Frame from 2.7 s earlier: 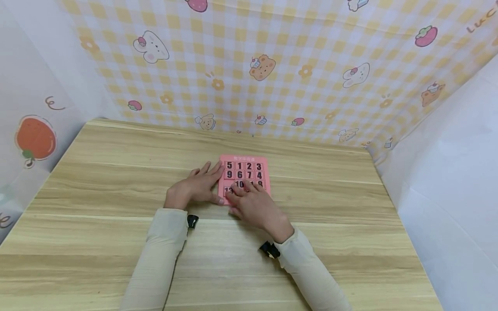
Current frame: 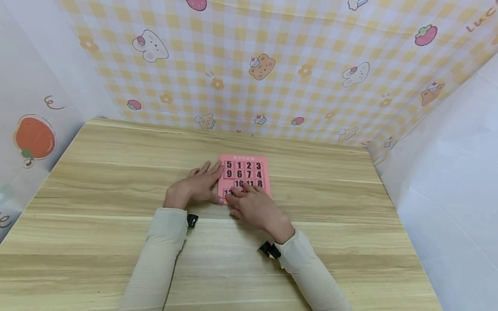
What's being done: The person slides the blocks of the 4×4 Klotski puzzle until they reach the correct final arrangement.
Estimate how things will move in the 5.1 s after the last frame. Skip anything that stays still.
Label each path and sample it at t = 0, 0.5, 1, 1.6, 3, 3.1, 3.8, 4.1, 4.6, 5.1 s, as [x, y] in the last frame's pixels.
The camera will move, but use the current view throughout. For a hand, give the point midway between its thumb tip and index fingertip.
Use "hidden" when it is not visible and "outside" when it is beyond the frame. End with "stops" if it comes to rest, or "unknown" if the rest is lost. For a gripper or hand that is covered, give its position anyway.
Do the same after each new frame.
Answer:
right hand: [223, 206] [222, 203] [224, 192] unknown

